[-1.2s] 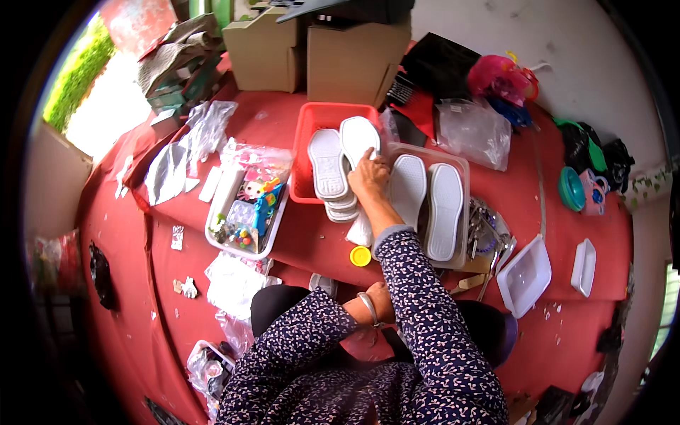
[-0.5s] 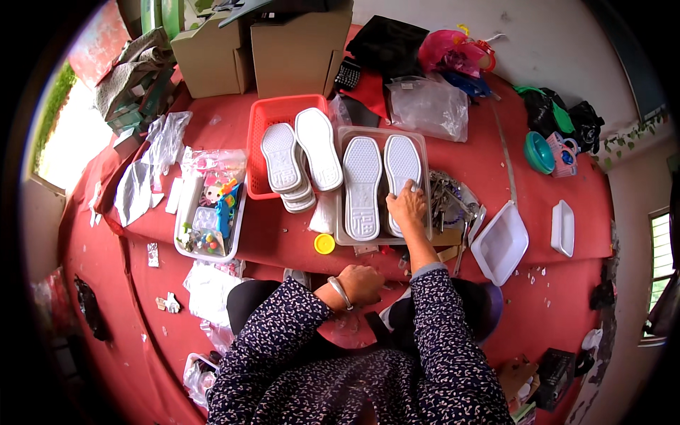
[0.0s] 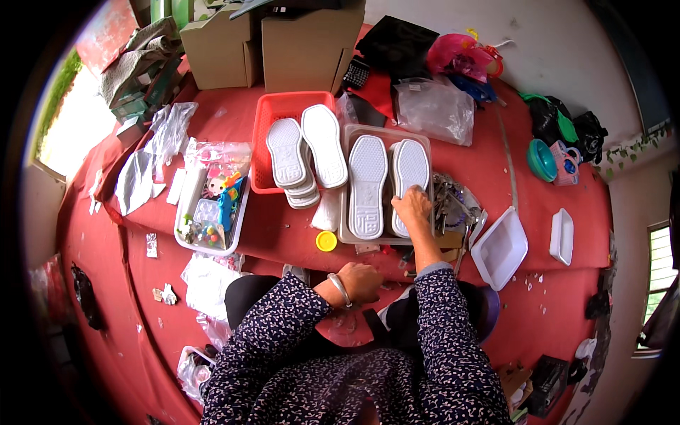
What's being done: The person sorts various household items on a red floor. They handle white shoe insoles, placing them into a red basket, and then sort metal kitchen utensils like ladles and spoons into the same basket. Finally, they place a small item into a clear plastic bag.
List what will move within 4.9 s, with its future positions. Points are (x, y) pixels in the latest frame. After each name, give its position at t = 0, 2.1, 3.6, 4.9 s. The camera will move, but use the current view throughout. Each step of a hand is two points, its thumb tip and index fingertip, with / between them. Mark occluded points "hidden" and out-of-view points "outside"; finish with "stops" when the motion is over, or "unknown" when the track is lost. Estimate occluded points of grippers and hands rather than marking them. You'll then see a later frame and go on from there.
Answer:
white shoe sole: (286, 152) (284, 150) (364, 174) (362, 175)
left hand: (375, 297)/(368, 288) (373, 301)/(383, 286) (366, 306)/(363, 301) (376, 301)/(384, 289)
right hand: (399, 196)/(416, 191) (280, 170)/(301, 151) (353, 221)/(371, 199) (284, 189)/(302, 164)

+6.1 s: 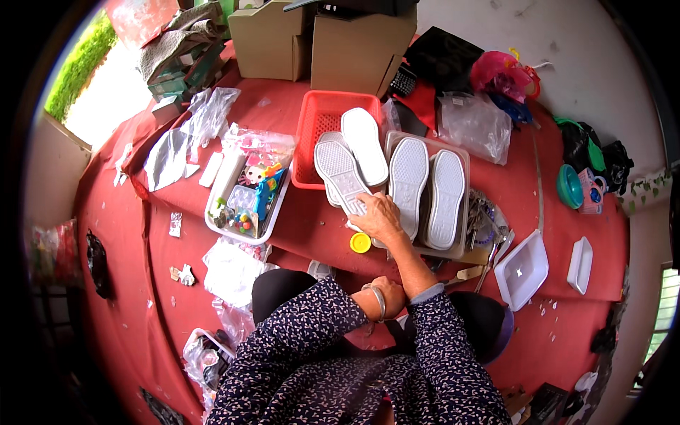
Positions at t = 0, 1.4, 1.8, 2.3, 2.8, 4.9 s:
white shoe sole: (341, 177) (396, 157) (400, 145) (320, 133) (305, 122) (285, 124)
white shoe sole: (364, 146) (364, 146) (364, 146) (364, 146) (364, 143) (454, 193)
crumpled beige rag: hidden hidden (378, 236) (321, 212) (299, 209) (277, 205)
left hand: (392, 310)/(392, 305) (395, 299)/(391, 296) (389, 188)/(388, 194) (332, 172)/(333, 177) (307, 168)/(303, 171) (294, 167)/(297, 167)
right hand: (352, 216)/(361, 197) (419, 186)/(410, 184) (409, 200)/(436, 172) (411, 195)/(415, 186) (372, 161)/(381, 151) (430, 211)/(454, 201)

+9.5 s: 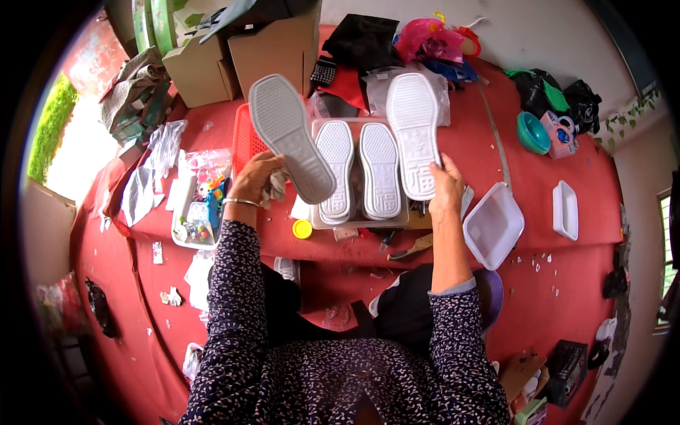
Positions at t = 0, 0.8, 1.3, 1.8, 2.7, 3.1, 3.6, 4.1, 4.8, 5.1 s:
white shoe sole: (414, 136) (380, 170) (383, 168) (382, 170) (390, 165) (380, 168) (376, 166) stops
white shoe sole: (292, 138) (338, 167) (343, 165) (341, 166) (339, 166) (340, 167) (339, 167) stops
crumpled beige rag: (275, 186) (305, 195) (319, 206) (318, 215) (317, 218) (321, 217) (317, 215) (319, 209) (321, 210) (296, 206)
left hand: (285, 157)/(290, 162) (314, 180)/(306, 178) (326, 188)/(323, 190) (334, 202)/(317, 170) (337, 204)/(319, 171) (338, 203)/(318, 170) (330, 199)/(318, 170) (331, 188)/(310, 162) (333, 188)/(314, 159) (304, 188)/(307, 192)
right hand: (429, 163)/(432, 149) (395, 186)/(406, 178) (350, 193)/(357, 176) (385, 170)/(400, 162) (405, 171)/(403, 168) (389, 171)/(399, 167) (378, 174)/(392, 162) (370, 175)/(392, 157) (372, 179)/(396, 158) (401, 196)/(398, 199)

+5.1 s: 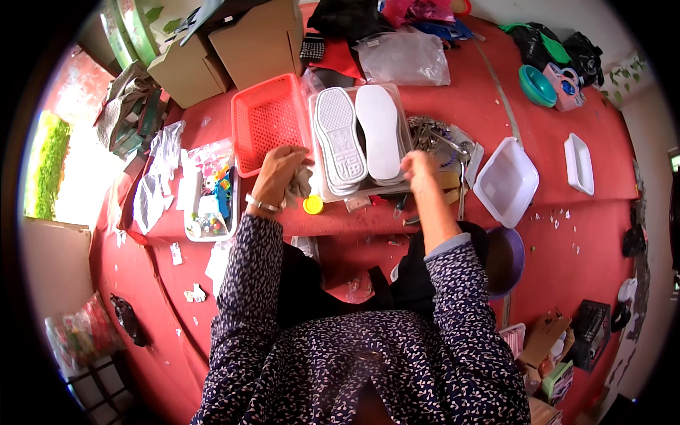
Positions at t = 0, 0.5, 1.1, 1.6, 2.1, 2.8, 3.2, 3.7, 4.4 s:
white shoe sole: (340, 136) (340, 136) (340, 136) (340, 136) (327, 133) (325, 134) (334, 132) stops
crumpled beige rag: (299, 184) (302, 194) (305, 186) (302, 188) hidden hidden (310, 207) (344, 236) (323, 234)
left hand: (304, 164)/(307, 168) (315, 162)/(323, 165) (302, 154)/(309, 156) (297, 161)/(301, 159) (338, 199)/(312, 163) (336, 189)/(322, 171) (320, 177)/(318, 170) (355, 208)/(352, 207) (346, 210)/(352, 204)
right hand: (406, 159)/(403, 163) (365, 181)/(357, 184) (345, 202)/(342, 206) (343, 193)/(340, 202) (357, 177)/(345, 138) (350, 166)/(350, 142) (387, 185)/(383, 190) (364, 181)/(357, 186) (355, 189)/(358, 185)

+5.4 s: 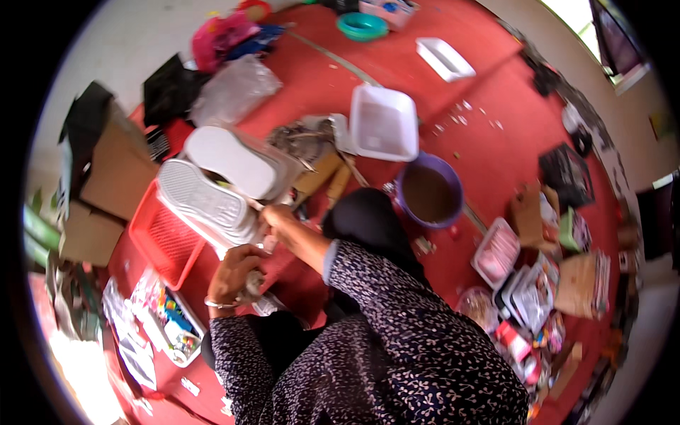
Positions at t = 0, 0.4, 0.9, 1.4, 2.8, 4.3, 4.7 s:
white shoe sole: (231, 161) (270, 117) (449, 81) (534, 216) (508, 258) (512, 273) (512, 269)
white shoe sole: (203, 195) (223, 146) (405, 73) (511, 207) (489, 240) (498, 250) (503, 245)
clear plastic tray: (226, 186) (252, 149) (412, 99) (504, 219) (486, 252) (496, 264) (501, 258)
crumpled beige rag: (253, 285) (264, 301) (265, 272) (289, 246) (283, 239) (296, 252) (284, 263)
left hand: (259, 261)/(264, 260) (277, 283)/(280, 286) (278, 252)/(280, 253) (301, 227)/(302, 230) (294, 221)/(293, 224) (300, 241)/(305, 241) (289, 248)/(295, 249)
right hand: (262, 217)/(263, 217) (284, 184)/(284, 182) (426, 142)/(424, 136) (500, 262)/(500, 252) (470, 283)/(469, 281) (468, 288)/(469, 288) (473, 277)/(472, 277)

